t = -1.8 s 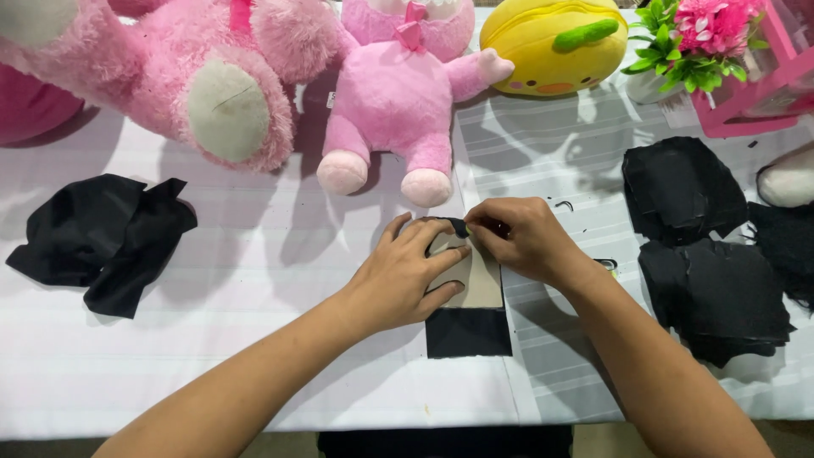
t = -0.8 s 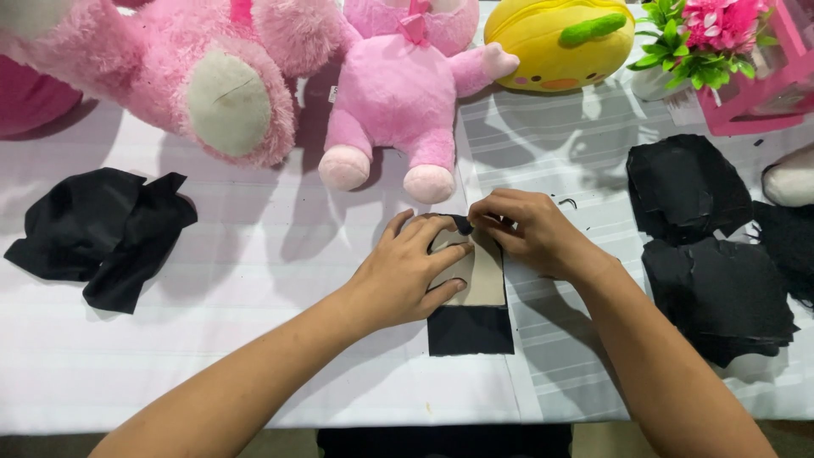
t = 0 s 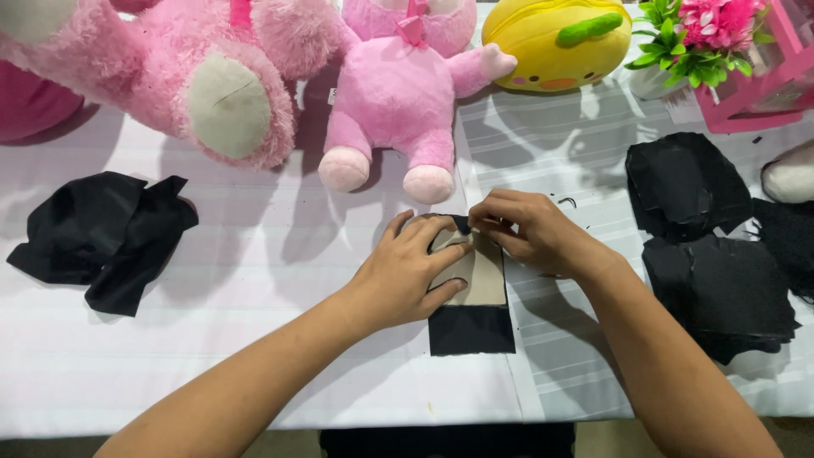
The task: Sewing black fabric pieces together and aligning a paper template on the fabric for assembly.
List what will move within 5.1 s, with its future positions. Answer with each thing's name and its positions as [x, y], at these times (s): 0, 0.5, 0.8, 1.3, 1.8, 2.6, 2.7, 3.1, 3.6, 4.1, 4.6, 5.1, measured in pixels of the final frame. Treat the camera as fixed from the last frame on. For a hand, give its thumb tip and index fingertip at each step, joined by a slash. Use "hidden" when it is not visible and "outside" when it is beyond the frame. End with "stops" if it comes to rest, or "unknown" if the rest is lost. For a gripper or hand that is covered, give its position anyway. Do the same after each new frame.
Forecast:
small yellow tailor's chalk: [476, 230] hidden hidden hidden [477, 215] [479, 216] [483, 215] [484, 214] [488, 209] [481, 210] [474, 211] [459, 212]
left hand: [460, 284]/[466, 254] [460, 282]/[466, 252] [459, 282]/[465, 252] [460, 283]/[467, 251] [460, 284]/[469, 250] [459, 283]/[468, 250] [459, 283]/[468, 249] [459, 283]/[468, 250] [460, 284]/[467, 251] [456, 282]/[456, 254] [438, 273]/[454, 251] [447, 278]/[457, 251]
right hand: [481, 226]/[468, 226] [484, 217]/[473, 218] [485, 215]/[475, 217] [487, 218]/[475, 215] [484, 212]/[475, 208] [486, 212]/[478, 207] [489, 212]/[482, 209] [489, 211]/[482, 209] [494, 203]/[487, 200] [493, 237]/[481, 239] [487, 214]/[478, 205] [471, 211]/[465, 206]

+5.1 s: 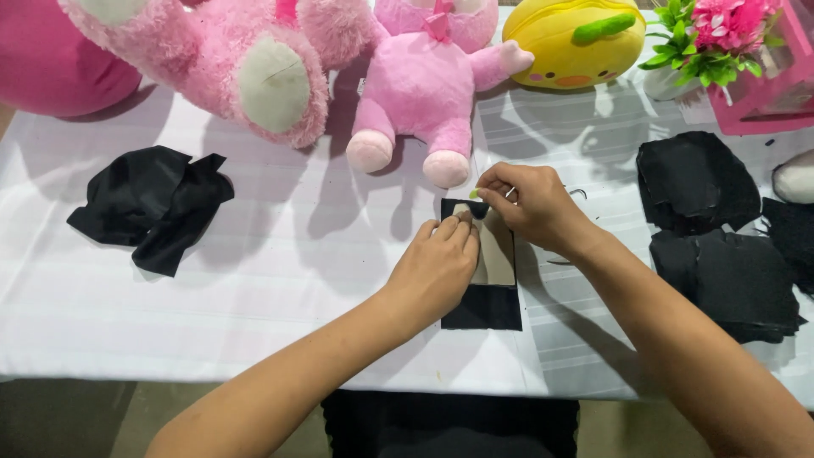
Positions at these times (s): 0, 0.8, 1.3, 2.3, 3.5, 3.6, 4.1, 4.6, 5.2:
small yellow tailor's chalk: [474, 195] [462, 198] [465, 197] [461, 197] hidden hidden [457, 217] [448, 228] [450, 228]
left hand: [461, 256]/[471, 231] [463, 262]/[473, 237] [464, 263]/[472, 235] [465, 263]/[472, 237] [466, 271]/[471, 248] [468, 271]/[471, 247] [474, 282]/[474, 241] [471, 280]/[470, 261] [471, 283]/[472, 257]
right hand: [486, 194]/[481, 190] [471, 193]/[469, 194] [475, 193]/[471, 191] [470, 194]/[466, 193] [483, 207]/[472, 217] [482, 208]/[472, 219] [464, 221]/[462, 217] [458, 224]/[459, 227] [461, 224]/[460, 228]

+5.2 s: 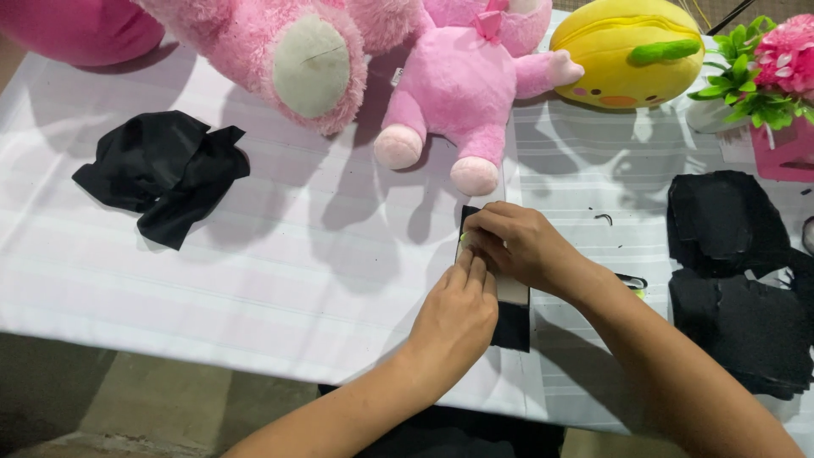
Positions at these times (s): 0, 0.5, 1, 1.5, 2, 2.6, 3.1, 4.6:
small yellow tailor's chalk: [464, 238] [469, 227] [472, 223] [475, 218] [475, 220] [479, 211] [478, 211] [502, 186]
right hand: [476, 235]/[474, 239] [481, 225]/[478, 228] [490, 213]/[487, 216] [489, 214]/[483, 220] [485, 219]/[483, 221] [490, 208]/[489, 214] [490, 211]/[483, 211] [507, 185]/[509, 186]

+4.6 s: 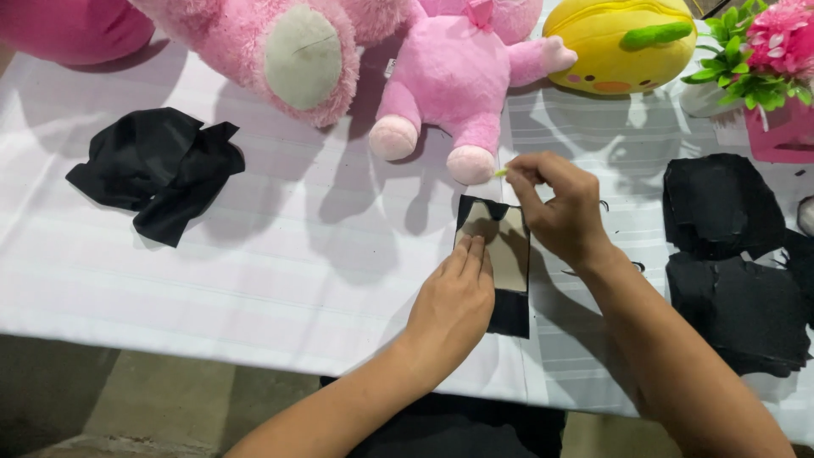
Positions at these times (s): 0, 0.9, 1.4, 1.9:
small yellow tailor's chalk: [501, 173] [469, 221] [458, 226] [494, 200]
right hand: [506, 172]/[509, 172] [479, 218]/[472, 214] [469, 221]/[463, 222] [499, 195]/[499, 190]

